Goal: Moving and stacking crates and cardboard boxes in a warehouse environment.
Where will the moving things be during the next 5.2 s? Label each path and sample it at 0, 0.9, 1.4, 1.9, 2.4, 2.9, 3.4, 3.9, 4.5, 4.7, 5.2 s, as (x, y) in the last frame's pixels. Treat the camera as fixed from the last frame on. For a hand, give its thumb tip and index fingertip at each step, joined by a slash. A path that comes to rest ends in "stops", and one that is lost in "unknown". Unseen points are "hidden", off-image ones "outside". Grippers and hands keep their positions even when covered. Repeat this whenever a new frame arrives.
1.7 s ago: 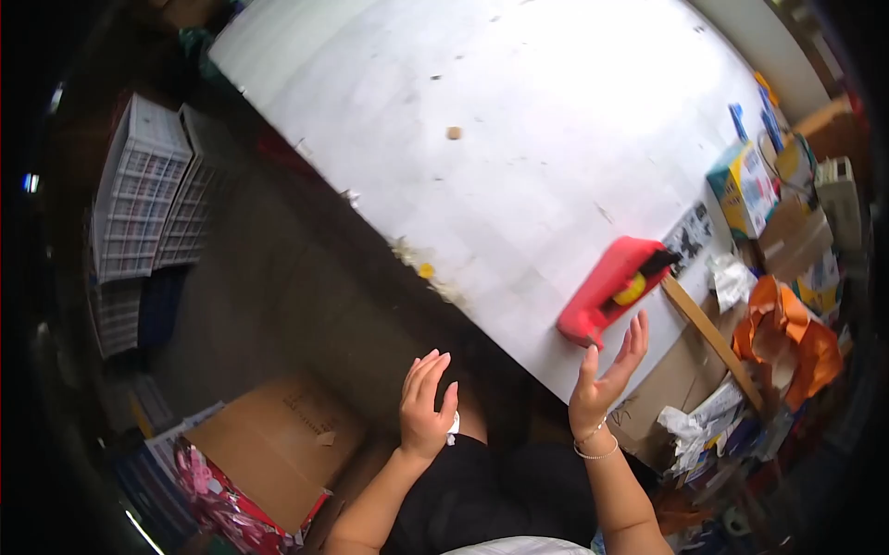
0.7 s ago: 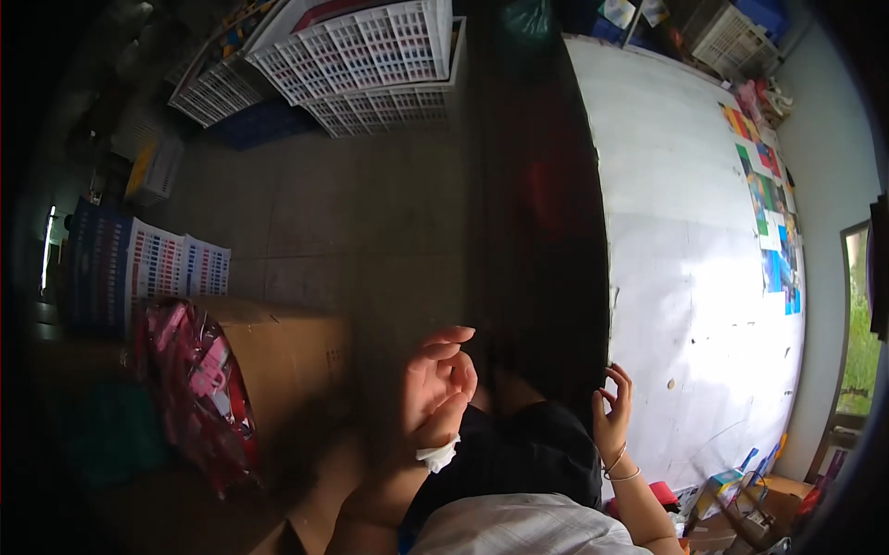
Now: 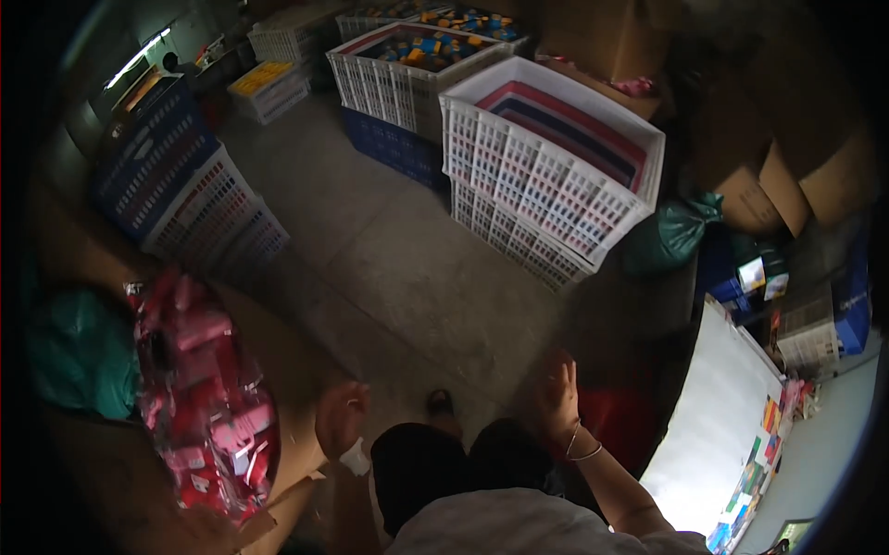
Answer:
white crate with pink and blue striped liner: (550, 153) (543, 151) (538, 142) (493, 185) (401, 214) (367, 232) (364, 220) (335, 181) (343, 158) (343, 158) (345, 196)
left hand: (350, 407)/(348, 386) (459, 138)/(454, 147) (461, 146)/(460, 155) (407, 203)/(408, 214) (313, 275)/(317, 279) (293, 294)/(297, 299) (311, 259)/(314, 263) (320, 358)/(323, 357) (398, 278)/(391, 285) (391, 263)/(383, 267) (396, 298)/(389, 309)
right hand: (546, 386)/(553, 363) (642, 230)/(651, 237) (652, 228)/(652, 224) (651, 268)/(649, 265) (556, 243)/(552, 238) (492, 266)/(493, 263) (470, 309)/(471, 310) (379, 273)/(376, 262) (519, 163)/(519, 166) (527, 157)/(529, 158) (440, 198)/(428, 189)

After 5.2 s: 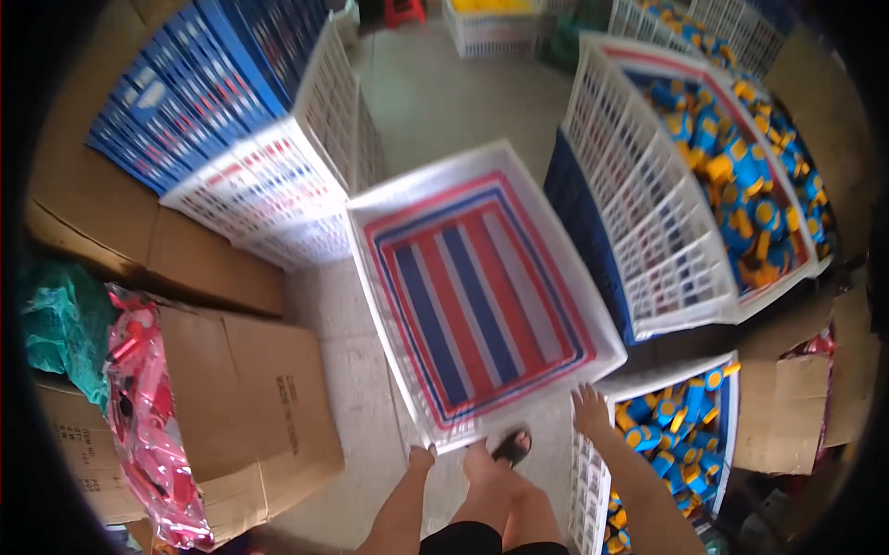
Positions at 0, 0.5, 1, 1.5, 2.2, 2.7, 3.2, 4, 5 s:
white crate with pink and blue striped liner: (475, 298) (493, 318) (484, 257) (492, 173) stops
white striped-lined crate of blue and yellow toys: (694, 187) (694, 187) (694, 187) (694, 187) (694, 187) (712, 179) (700, 194) (703, 180) (717, 191)
blue plastic crate: (586, 229) (586, 229) (586, 229) (586, 229) hidden hidden hidden hidden (694, 318)
left hand: (429, 450)/(415, 448) (415, 450)/(417, 450) (394, 376)/(399, 374) (497, 314)/(493, 306) (707, 308)/(718, 286) (711, 304)/(707, 297) (670, 327)/(652, 328) (621, 311)/(613, 317) (637, 279)/(631, 279)
right hand: (572, 419)/(574, 392) (569, 433)/(575, 419) (546, 351)/(543, 350) (639, 342)/(642, 324) (747, 353)/(761, 341) (781, 307)/(787, 292) (788, 297)/(790, 298) (784, 281)/(787, 284) (775, 260)/(776, 270)

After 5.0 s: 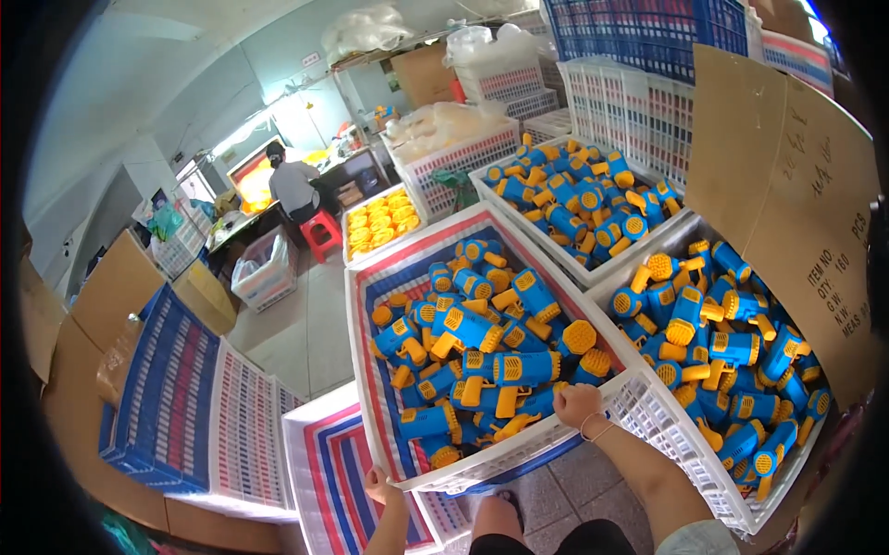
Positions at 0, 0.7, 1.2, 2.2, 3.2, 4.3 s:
white striped-lined crate of blue and yellow toys: (479, 354) (481, 341) (475, 324) stops
blue plastic crate: (521, 472) (506, 438) (461, 402) stops
left hand: (376, 466)/(378, 466) (401, 449)/(398, 445) (462, 541)/(448, 537) outside outside outside
right hand: (557, 396)/(567, 403) (559, 374)/(565, 379) (568, 382)/(570, 377) (501, 418)/(506, 398) (440, 470)/(450, 443) (440, 463)/(455, 438)

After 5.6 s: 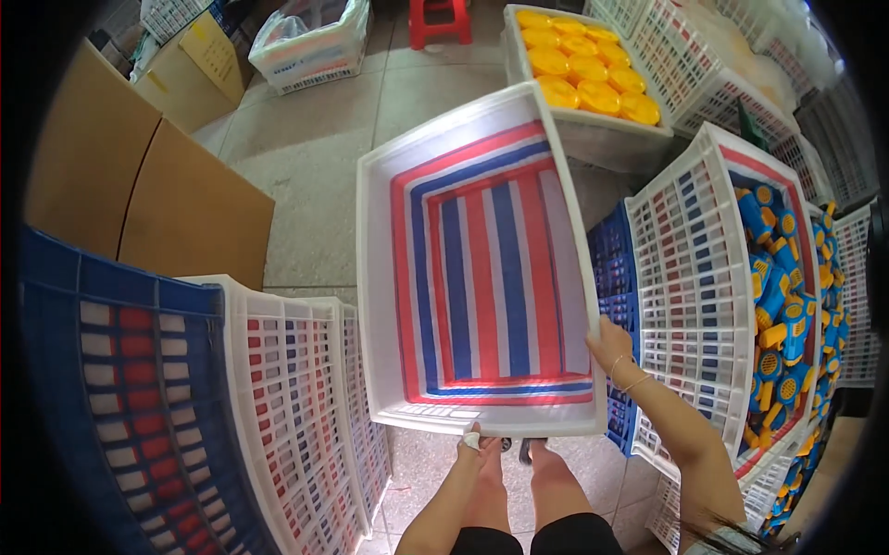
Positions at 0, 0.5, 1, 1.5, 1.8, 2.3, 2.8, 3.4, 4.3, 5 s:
white crate with pink and blue striped liner: (479, 271) (454, 230) (468, 218) (458, 209) (424, 172) (365, 135) (366, 129) (366, 129) hidden hidden
left hand: (475, 423)/(478, 422) (459, 393)/(460, 392) (495, 412)/(497, 410) (492, 389)/(498, 387) (453, 280)/(459, 282) (368, 228)/(369, 229) (375, 195)/(381, 197) (614, 57)/(615, 62) (741, 76)/(744, 68) (753, 121)/(750, 114)
right hand: (586, 334)/(599, 327) (557, 262)/(573, 266) (583, 252)/(593, 250) (554, 200)/(570, 202) (533, 161)/(537, 152) (470, 144)/(472, 129) (643, 120)/(642, 124) (702, 128)/(730, 138) (790, 134)/(802, 140) (819, 189)/(824, 201)

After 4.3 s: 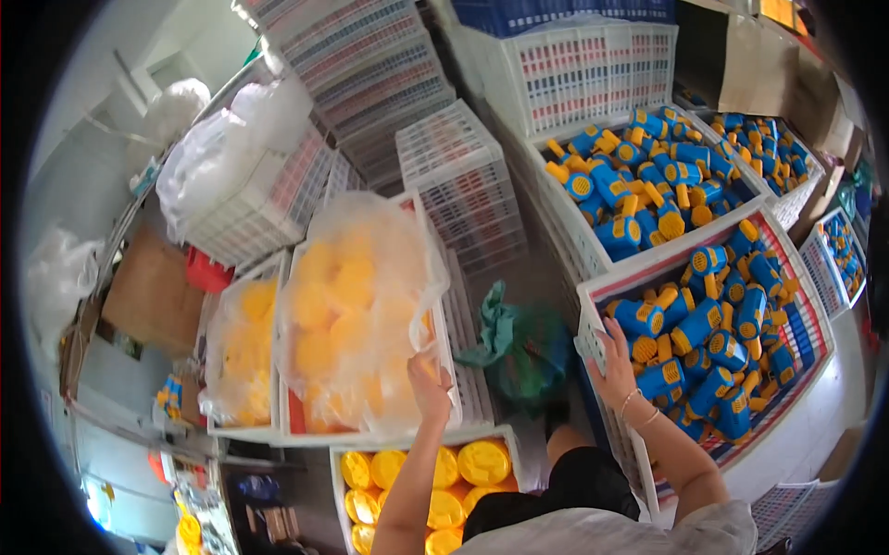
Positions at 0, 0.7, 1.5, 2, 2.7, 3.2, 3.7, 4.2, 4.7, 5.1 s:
white crate with red and purple striped liner: (451, 164) (451, 164) (468, 167) (471, 180) (485, 188) (478, 187) (473, 156) (482, 166) (481, 172) (466, 155)
left hand: (443, 370)/(420, 355) (420, 270)/(407, 270) (420, 269)/(414, 264) (420, 264)/(413, 261) (419, 242)/(419, 248) (377, 236)/(383, 233) (399, 310)/(418, 306) (370, 260)/(368, 257) (364, 262)/(361, 258) (339, 273)/(335, 273)
right hand: (596, 359)/(602, 333) (509, 176)/(518, 166) (516, 152)/(517, 149) (474, 187)/(470, 181) (487, 194)/(475, 175) (487, 209)/(471, 190) (488, 197)/(468, 167) (501, 249)/(490, 226) (519, 70)/(542, 69) (508, 43)/(526, 59)

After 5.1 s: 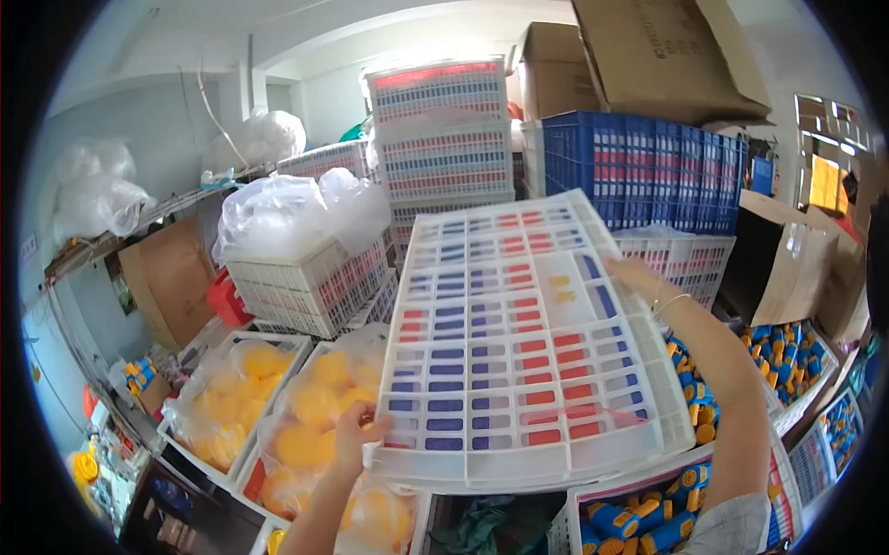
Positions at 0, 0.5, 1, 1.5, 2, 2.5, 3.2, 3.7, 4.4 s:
white crate with red and purple striped liner: (521, 340) (479, 384) (482, 325) (460, 319) (474, 340) (487, 391) (613, 370) (605, 341) (628, 393)
left hand: (387, 420)/(380, 415) (347, 509)/(336, 495) (424, 538)/(402, 524) (449, 540)/(431, 529) outside (608, 535)/(610, 520) (629, 392)/(616, 392) (597, 368)/(578, 370) (631, 408)/(601, 410)
right hand: (602, 260)/(609, 275) (652, 228)/(647, 242) (668, 243)/(662, 254) (650, 244)/(645, 248) (587, 253)/(596, 245) (652, 381)/(650, 348) (706, 228)/(707, 222) (611, 190)/(606, 185) (722, 305)/(718, 310)

